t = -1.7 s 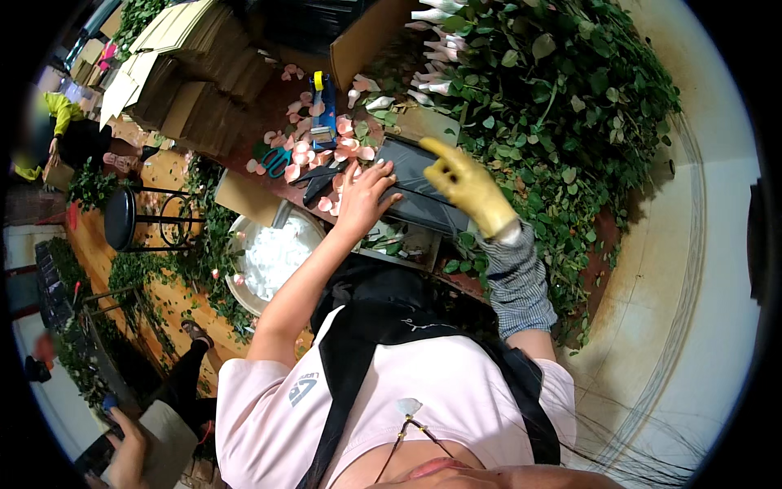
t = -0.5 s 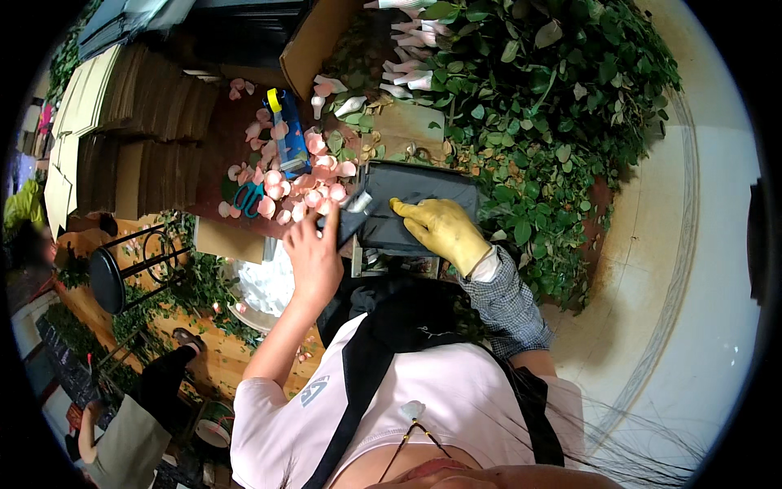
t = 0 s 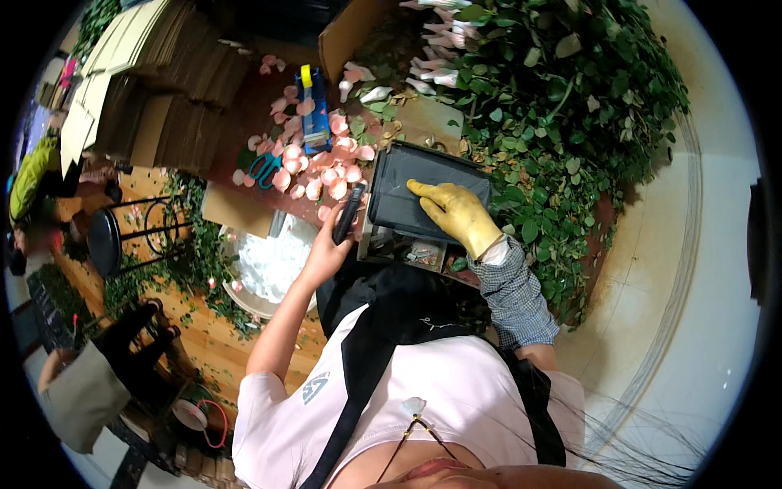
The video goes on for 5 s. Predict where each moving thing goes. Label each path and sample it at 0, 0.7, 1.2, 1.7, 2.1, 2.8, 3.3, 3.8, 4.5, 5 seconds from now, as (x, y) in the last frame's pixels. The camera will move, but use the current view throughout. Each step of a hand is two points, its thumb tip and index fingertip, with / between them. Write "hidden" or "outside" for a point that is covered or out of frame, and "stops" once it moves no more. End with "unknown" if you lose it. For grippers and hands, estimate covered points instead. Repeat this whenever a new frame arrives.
black stapler: (348, 214) (359, 228) (344, 185) (362, 169) (490, 226) (479, 249) (475, 234) (454, 253) (325, 198) (327, 193)
left hand: (347, 240)/(337, 206) (332, 227)/(343, 210) (350, 200)/(356, 201) (361, 177)/(362, 185) (435, 253)/(452, 193) (423, 217)/(432, 208) (426, 215)/(433, 207) (385, 259)/(384, 241) (321, 216)/(305, 198) (304, 225)/(297, 213)
right hand: (425, 203)/(414, 185) (428, 202)/(419, 184) (428, 206)/(417, 190) (427, 207)/(422, 189) (453, 247)/(443, 234) (484, 275)/(494, 271) (465, 256)/(462, 257) (445, 290)/(442, 276) (314, 118)/(310, 126) (388, 139)/(386, 163)

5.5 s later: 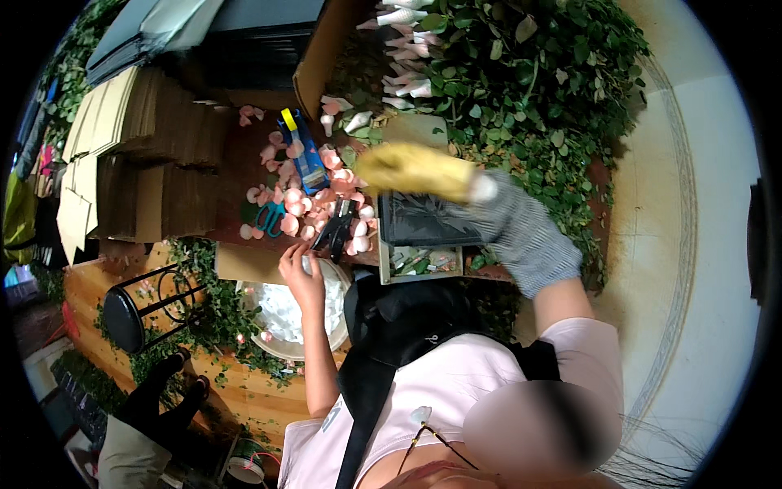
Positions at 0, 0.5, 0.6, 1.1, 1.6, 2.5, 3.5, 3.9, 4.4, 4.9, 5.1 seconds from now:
rose bouquet in black wrap: (430, 218) (430, 218) (430, 218) (430, 218) (429, 204) (417, 202) (612, 236) (600, 262) (531, 251) (378, 372) (370, 414)
left hand: (311, 253)/(306, 245) (310, 195)/(318, 197) (316, 188)/(320, 195) (477, 146)/(473, 149) (479, 242)/(481, 231) (378, 223)/(370, 216) (578, 259)/(579, 190) (552, 261)/(561, 186) (515, 323)/(480, 265) (419, 421)/(377, 400) (399, 440)/(386, 418)
right hand: (369, 179)/(372, 175) (334, 254)/(338, 267) (336, 255)/(337, 268) (509, 226)/(497, 238) (530, 216)/(517, 224) (481, 256)/(466, 248) (618, 226)/(608, 210) (619, 249)/(612, 237) (531, 188)/(515, 173) (304, 384)/(291, 365) (305, 426)/(299, 413)

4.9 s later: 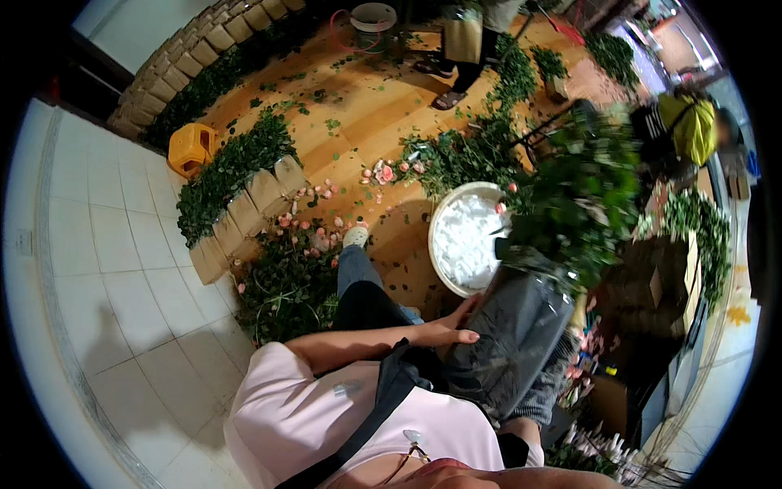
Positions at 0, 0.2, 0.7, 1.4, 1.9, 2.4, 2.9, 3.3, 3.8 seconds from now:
rose bouquet in black wrap: (519, 333) (437, 253) (331, 149) (346, 147) hidden hidden hidden hidden hidden
black corrugated wrapping sheet: hidden hidden hidden hidden (692, 357) (692, 357) (694, 357) (701, 389) (606, 443)
left hand: (477, 339)/(475, 295) (404, 262)/(395, 249) (319, 158)/(319, 168) (379, 220)/(380, 221) (514, 321)/(512, 323) (673, 352)/(675, 352) (691, 328)/(691, 333) (700, 399)/(701, 407) (679, 372)/(659, 387)
right hand: (572, 288)/(567, 279) (477, 187)/(476, 189) (432, 235)/(438, 234) (421, 314)/(428, 313) (531, 401)/(543, 400) (544, 425)/(550, 430) (540, 424)/(547, 429) (568, 448)/(575, 451) outside

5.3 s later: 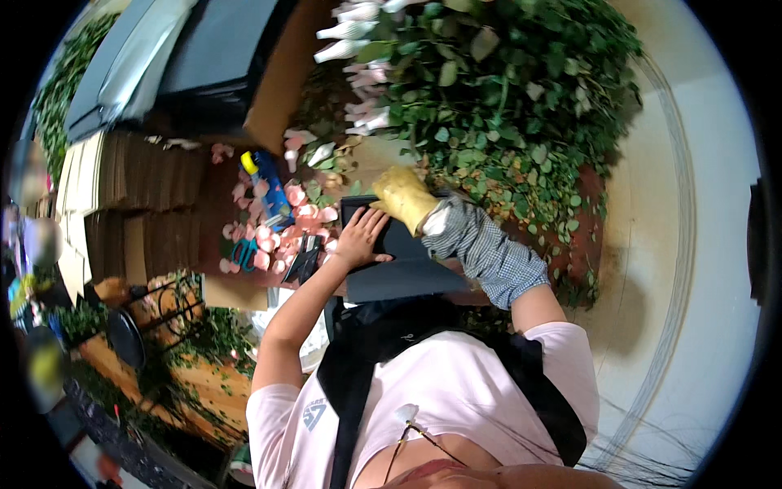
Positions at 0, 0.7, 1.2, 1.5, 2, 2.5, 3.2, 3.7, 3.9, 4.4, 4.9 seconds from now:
black corrugated wrapping sheet: (401, 244) (392, 233) (389, 222) (392, 228) (397, 232) (403, 234) stops
small brown cardboard piece: hidden hidden (140, 237) (136, 241) (367, 233) (360, 227) (357, 224) (358, 234) (362, 228) (365, 220) hidden
bunch of rose stems with white bud sleeves: hidden hidden hidden hidden hidden hidden hidden outside outside (529, 50) (464, 234)
left hand: (390, 261)/(383, 216) (369, 245)/(371, 219) (154, 249)/(132, 252) (160, 255)/(123, 253) (364, 231)/(355, 234) (372, 239)/(366, 241) (372, 252)/(364, 237) (374, 254)/(368, 250) (375, 254)/(369, 249) (378, 245)/(373, 238) (372, 234)/(370, 227)
right hand: (377, 212)/(378, 192) (397, 249)/(381, 209) (409, 246)/(388, 205) (409, 248)/(389, 207) (405, 248)/(388, 212) (378, 233)/(367, 212) (455, 252)/(433, 225) outside outside (586, 62)/(584, 57) (487, 230)/(487, 227)

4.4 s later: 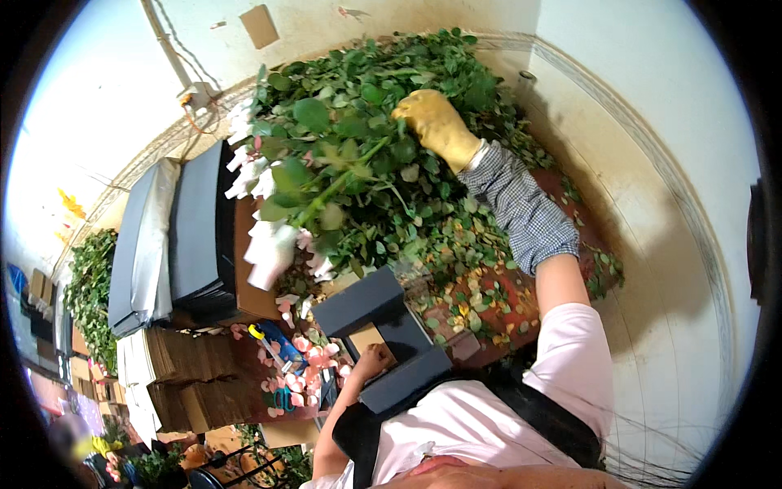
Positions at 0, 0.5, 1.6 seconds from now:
bunch of rose stems with white bud sleeves: (360, 159) (439, 315) (446, 322)
right hand: (405, 125)/(399, 124) (456, 300)/(454, 298) (471, 317)/(462, 304)

